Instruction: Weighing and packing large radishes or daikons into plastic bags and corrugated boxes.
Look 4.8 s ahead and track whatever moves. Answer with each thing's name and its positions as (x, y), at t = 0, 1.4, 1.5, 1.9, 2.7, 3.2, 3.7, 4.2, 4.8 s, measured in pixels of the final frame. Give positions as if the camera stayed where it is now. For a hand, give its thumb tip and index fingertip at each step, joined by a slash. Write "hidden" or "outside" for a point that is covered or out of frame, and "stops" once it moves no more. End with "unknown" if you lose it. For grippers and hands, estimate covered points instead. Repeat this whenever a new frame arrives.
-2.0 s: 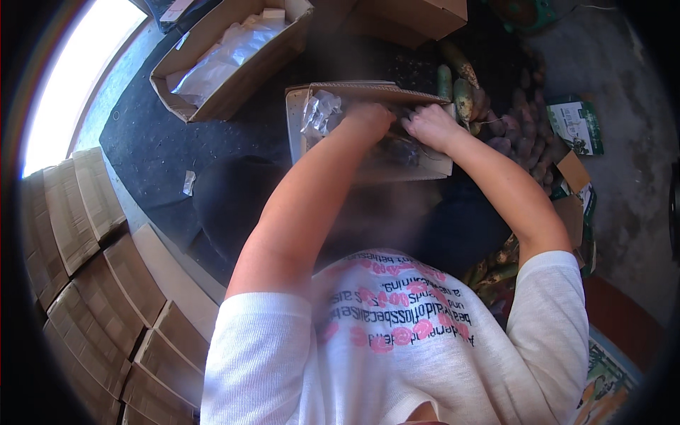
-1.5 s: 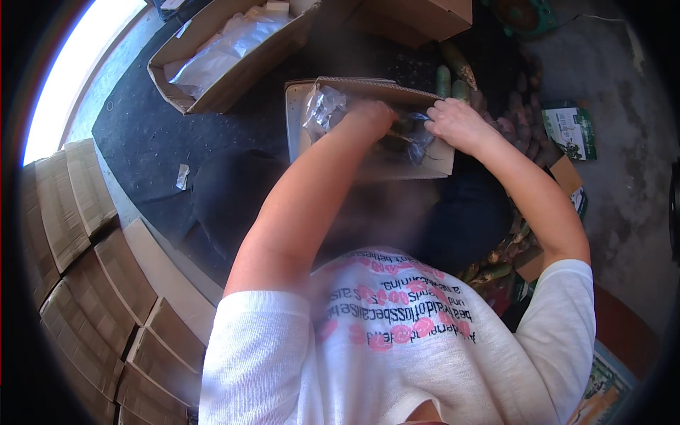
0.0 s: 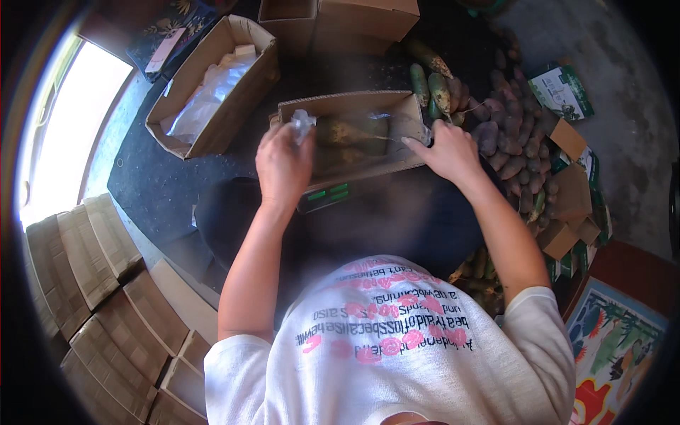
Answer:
clear plastic bag of radishes: (356, 136) (347, 129) (345, 130) (362, 139) (343, 145) (358, 137) (347, 138) (353, 144) (337, 142)
left hand: (310, 131)/(300, 135) (378, 125)/(372, 120) (373, 125)/(368, 119) (376, 133)/(374, 131) (311, 141)/(311, 145) (321, 120)/(329, 118) (344, 128)/(348, 123) (334, 137)/(325, 136) (318, 144)/(308, 138)
right hand: (421, 141)/(440, 133) (388, 143)/(400, 142) (383, 144)/(389, 149) (389, 140)/(378, 124) (362, 121)/(365, 126) (398, 106)/(397, 102) (352, 134)/(346, 118) (365, 125)/(364, 123) (353, 131)/(355, 116)

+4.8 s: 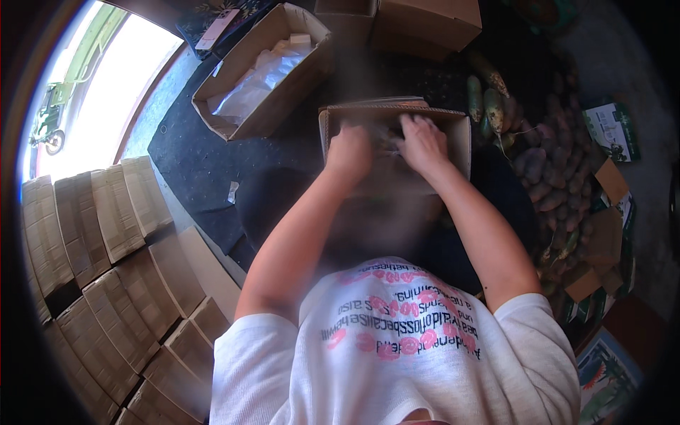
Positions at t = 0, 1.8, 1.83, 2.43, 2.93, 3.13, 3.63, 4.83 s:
cardboard box of radishes: (397, 152) (244, 254) (243, 263) (201, 306) stops
clear plastic bag of radishes: (387, 146) (251, 245) (250, 258) (223, 315) stops
empty brown cardboard box: (427, 20) (427, 20) (427, 20) (421, 3) outside (490, 18) (374, 138) (389, 148)
empty clear plastic bag: hidden hidden hidden hidden hidden hidden (266, 79) (255, 43)
left hand: (366, 149)/(357, 140) (222, 302)/(225, 304) (227, 314)/(230, 315) (187, 323)/(181, 329) (189, 152)/(178, 131) (204, 132)/(194, 113) (233, 97)/(229, 92) (225, 89)/(221, 85)
right hand: (403, 142)/(408, 127) (268, 207)/(267, 199) (266, 215)/(262, 208) (470, 24)/(489, 35) (511, 7)/(513, 4) (548, 68)/(549, 52) (417, 175)/(402, 166) outside

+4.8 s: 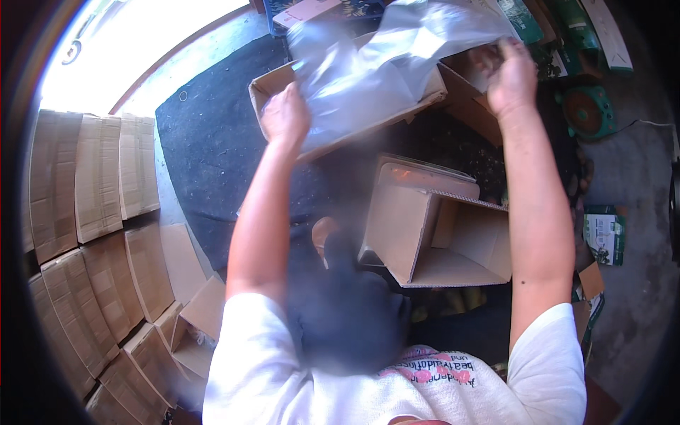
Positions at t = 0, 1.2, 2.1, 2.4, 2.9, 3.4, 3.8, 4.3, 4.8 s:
empty brown cardboard box: (444, 236) (444, 236) (444, 236) (444, 236) (444, 236) (444, 236) (444, 236) (444, 236) (457, 250)
empty clear plastic bag: (377, 64) (524, 85) (417, 156) (401, 196) (453, 181) (578, 240) (546, 252) (505, 285) (476, 259)
left hand: (299, 96)/(292, 87) (496, 74)/(477, 68) outside (457, 165)/(453, 145) (457, 173)/(452, 155) (463, 263)/(414, 72) (568, 190)/(542, 139) (454, 240)/(482, 218) (450, 240)/(469, 226)
right hand: (493, 34)/(488, 31) (603, 88)/(599, 82) (479, 154)/(469, 140) (489, 160)/(485, 159) (529, 167)/(524, 173) unknown

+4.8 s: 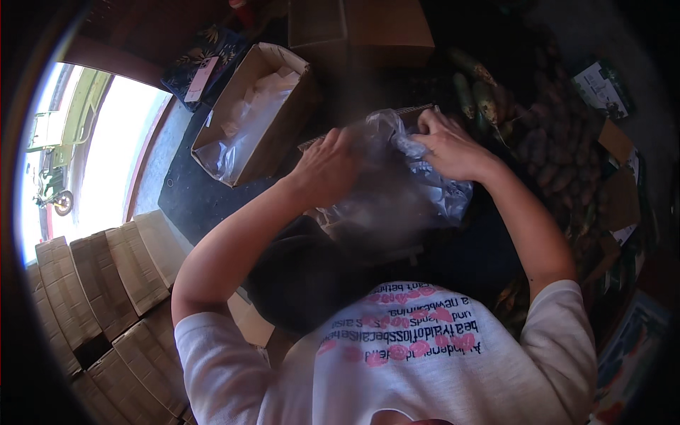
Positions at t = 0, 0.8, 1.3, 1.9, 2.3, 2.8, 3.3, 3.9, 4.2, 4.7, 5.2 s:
empty brown cardboard box: (382, 175) (388, 176) (388, 176) (381, 185) (372, 185) (381, 179) (370, 167) (378, 176) (368, 173) (373, 183) (366, 171)
empty clear plastic bag: (391, 173) (378, 159) (386, 171) (379, 182) (370, 187) (381, 183) (372, 169) (379, 168) (370, 170) (369, 183) (365, 171)
left hand: (345, 170)/(360, 149) (283, 153)/(274, 136) (332, 223)/(344, 218) (320, 242)/(329, 240) (322, 242)/(328, 246) (324, 186)/(334, 168) (318, 143)/(313, 139) (302, 148)/(302, 149) (313, 179)/(309, 159) (310, 241)/(320, 240) (301, 230)/(308, 225)
right hand: (432, 151)/(410, 140) (461, 119)/(454, 104) (477, 170)/(479, 165) (447, 202)/(451, 191) (379, 186)/(370, 166) (369, 194)/(357, 171) (431, 130)/(431, 109) (443, 120)/(440, 119) (432, 171)/(430, 150) (408, 232)/(402, 228) (405, 216)/(396, 210)

